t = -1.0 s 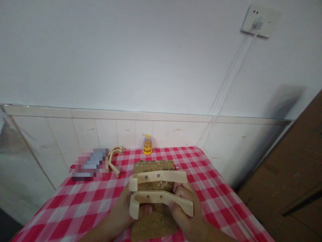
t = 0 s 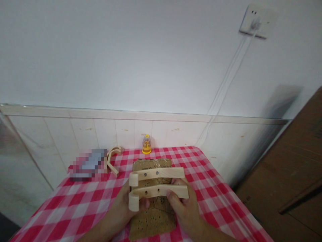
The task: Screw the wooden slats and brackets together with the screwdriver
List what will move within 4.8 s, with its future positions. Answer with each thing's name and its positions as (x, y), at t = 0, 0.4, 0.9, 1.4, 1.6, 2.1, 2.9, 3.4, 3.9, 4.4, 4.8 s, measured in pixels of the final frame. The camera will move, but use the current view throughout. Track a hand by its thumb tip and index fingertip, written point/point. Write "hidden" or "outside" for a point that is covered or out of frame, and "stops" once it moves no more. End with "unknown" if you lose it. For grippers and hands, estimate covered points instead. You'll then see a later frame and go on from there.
tape-wrapped brown board with a wooden hook screwed on: (152, 199) (152, 199) (150, 194) (149, 191) (150, 194) (151, 197) (151, 199) stops
curved wooden hook with two holes: (157, 191) (156, 188) (153, 190) (153, 198) (155, 194) (155, 190) (155, 185) stops
left hand: (150, 197)/(150, 180) (146, 188)/(144, 178) (153, 202)/(156, 184) (152, 192)/(156, 179) (151, 202)/(149, 178) (150, 197)/(148, 178) (147, 186)/(147, 178) (149, 183)/(148, 177) (147, 184)/(147, 178) (149, 188)/(150, 178) (150, 186)/(150, 179)
right hand: (168, 189)/(169, 193) (167, 186)/(171, 192) (166, 195)/(167, 204) (167, 202)/(168, 211) (168, 195)/(170, 204) (167, 190)/(167, 193) (166, 184)/(165, 174) stops

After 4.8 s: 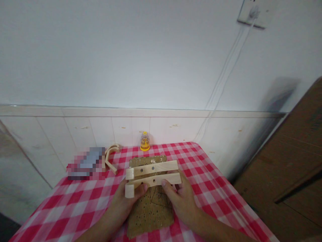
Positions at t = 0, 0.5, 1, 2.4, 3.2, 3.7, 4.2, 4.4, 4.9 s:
right hand: (164, 178)/(162, 170) (163, 179)/(161, 174) (164, 180)/(163, 169) (164, 179)/(163, 173) (164, 177)/(159, 167) (162, 180)/(162, 165) (162, 179)/(162, 164) stops

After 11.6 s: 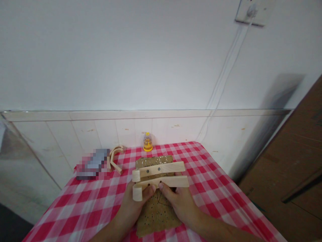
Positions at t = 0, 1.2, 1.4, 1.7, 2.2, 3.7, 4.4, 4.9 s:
tape-wrapped brown board with a wooden hook screwed on: (157, 195) (150, 187) (149, 187) (149, 187) (149, 187) (158, 187) stops
curved wooden hook with two holes: (160, 182) (151, 174) (151, 174) (151, 175) (151, 175) (160, 196) (161, 194) (158, 189)
left hand: (155, 183)/(155, 176) (147, 172)/(147, 167) (146, 171)/(147, 168) (146, 172)/(148, 169) (146, 173)/(147, 170) (153, 192)/(161, 177) (151, 190)/(158, 175) (152, 185)/(157, 177)
right hand: (160, 180)/(159, 166) (180, 167)/(176, 152) (181, 172)/(174, 155) (173, 179)/(165, 163) (164, 176)/(162, 169) (146, 174)/(145, 166) (141, 172)/(141, 168) unknown

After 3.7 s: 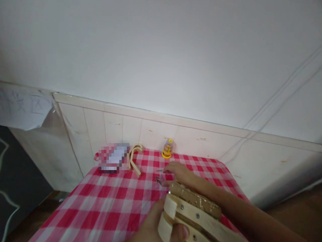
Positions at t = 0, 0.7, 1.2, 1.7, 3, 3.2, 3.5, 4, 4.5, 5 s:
tape-wrapped brown board with a wooden hook screwed on: (190, 222) (188, 219) (185, 217) (182, 217) (186, 219) (184, 217) (181, 215) (178, 215) (170, 207) (168, 203)
curved wooden hook with two holes: (193, 236) (192, 231) (188, 222) (186, 216) (189, 225) (187, 220) (184, 214) (183, 211) (175, 195) (172, 191)
small metal screw: hidden hidden hidden hidden hidden (161, 166) (168, 164) (183, 160) (213, 192) (191, 200)
left hand: (190, 232)/(190, 205) (184, 226)/(184, 199) (184, 217)/(183, 201) (182, 210)/(184, 198) (182, 220)/(181, 197) (182, 217)/(185, 198) (180, 208)/(183, 196) (178, 205)/(176, 193) (172, 191)/(168, 184) (170, 189)/(167, 180)
right hand: (163, 186)/(162, 176) (157, 182)/(157, 176) unknown

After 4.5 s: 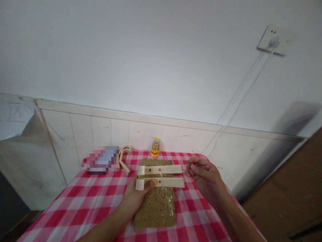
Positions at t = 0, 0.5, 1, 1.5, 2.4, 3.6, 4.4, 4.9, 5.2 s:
small metal screw: (186, 171) (170, 180) (162, 186) (161, 189) (162, 185) stops
left hand: (156, 178)/(155, 175) (154, 175)/(153, 171) (157, 176)/(155, 172) (157, 177)/(155, 172) (158, 182)/(154, 173) (161, 182)/(156, 173) (160, 181)/(156, 172) stops
right hand: (190, 166)/(189, 161) (174, 184)/(171, 185) (167, 202)/(159, 188) (168, 203)/(159, 194) (171, 196)/(161, 188) (170, 189)/(161, 187) (171, 191)/(163, 186) stops

